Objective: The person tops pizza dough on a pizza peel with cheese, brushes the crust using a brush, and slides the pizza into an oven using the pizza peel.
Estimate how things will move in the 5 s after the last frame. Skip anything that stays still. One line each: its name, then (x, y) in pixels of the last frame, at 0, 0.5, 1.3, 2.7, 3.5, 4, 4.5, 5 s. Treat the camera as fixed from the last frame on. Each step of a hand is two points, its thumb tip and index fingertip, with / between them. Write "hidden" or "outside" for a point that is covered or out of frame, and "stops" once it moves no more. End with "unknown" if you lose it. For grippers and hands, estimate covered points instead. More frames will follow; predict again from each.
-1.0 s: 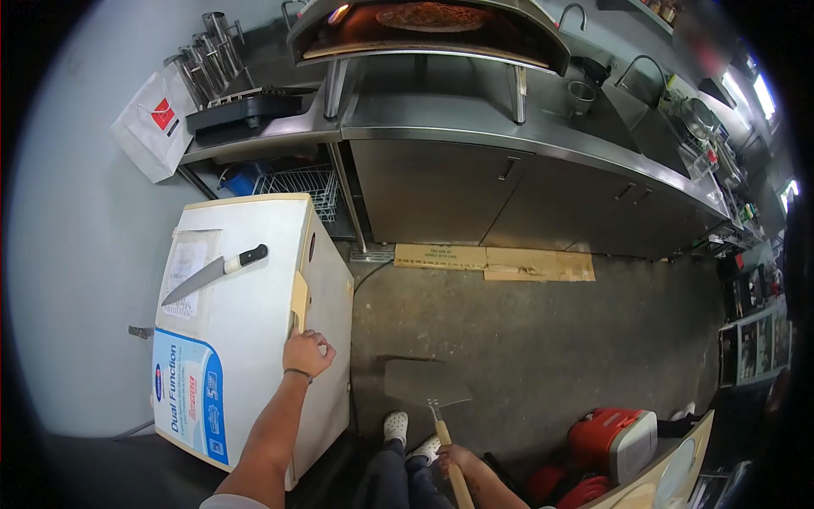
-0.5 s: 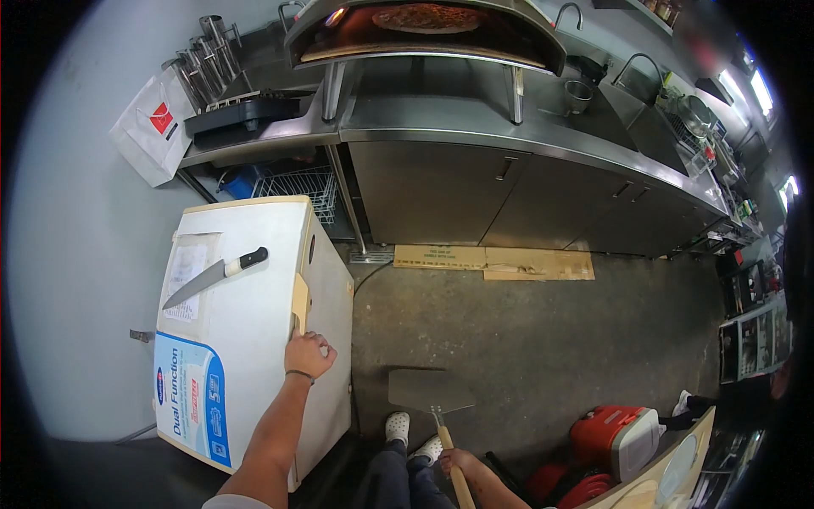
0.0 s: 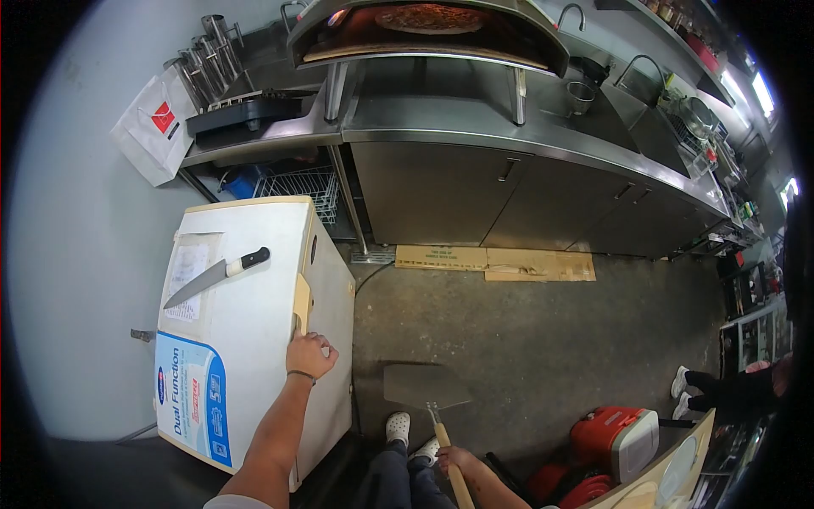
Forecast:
metal pizza peel with wooden handle: (439, 422) (440, 421) (439, 420) (438, 422) (434, 422) (436, 421) (438, 421) (453, 431)

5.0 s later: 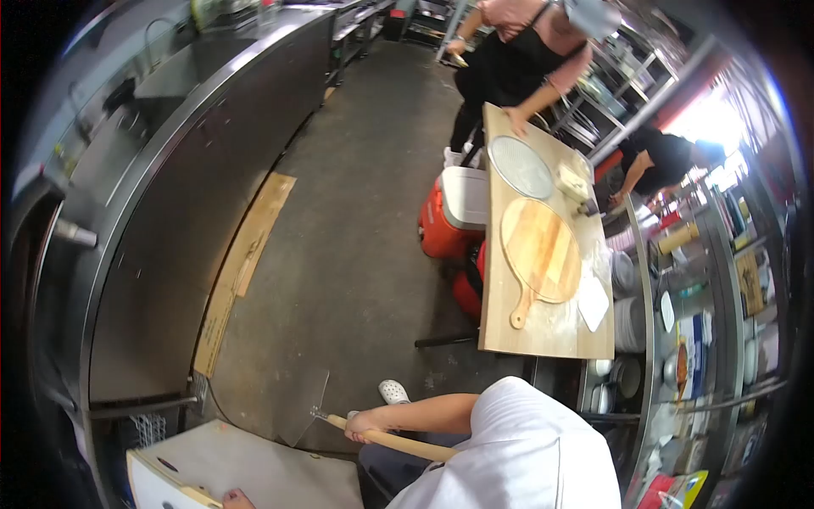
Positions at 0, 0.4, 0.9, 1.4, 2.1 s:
metal pizza peel with wooden handle: (329, 419) (357, 398) (355, 386) (288, 430) (258, 410)
right hand: (345, 438)/(349, 436) (375, 422)/(380, 419) (371, 408)/(375, 403) (319, 442)/(320, 436) (292, 422)/(294, 418)

